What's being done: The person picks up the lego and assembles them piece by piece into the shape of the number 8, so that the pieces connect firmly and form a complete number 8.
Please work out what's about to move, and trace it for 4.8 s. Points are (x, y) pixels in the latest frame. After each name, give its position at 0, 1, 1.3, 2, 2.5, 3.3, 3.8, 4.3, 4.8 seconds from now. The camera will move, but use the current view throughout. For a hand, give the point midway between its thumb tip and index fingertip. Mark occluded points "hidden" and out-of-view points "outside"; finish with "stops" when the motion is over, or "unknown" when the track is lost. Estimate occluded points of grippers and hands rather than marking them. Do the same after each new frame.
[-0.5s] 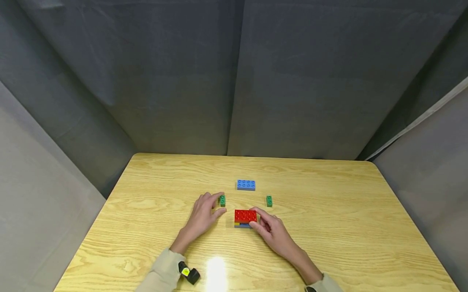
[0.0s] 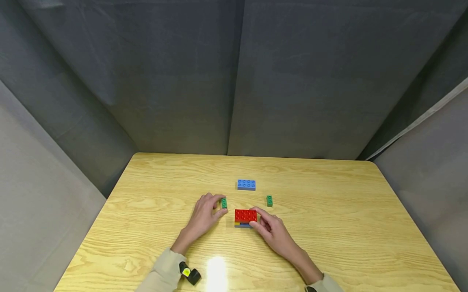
small green lego brick: (224, 203) (226, 206) (227, 206) (231, 206) (233, 206) (237, 208) stops
left hand: (234, 202) (234, 205) (236, 205) (240, 205) (242, 206) (247, 209) stops

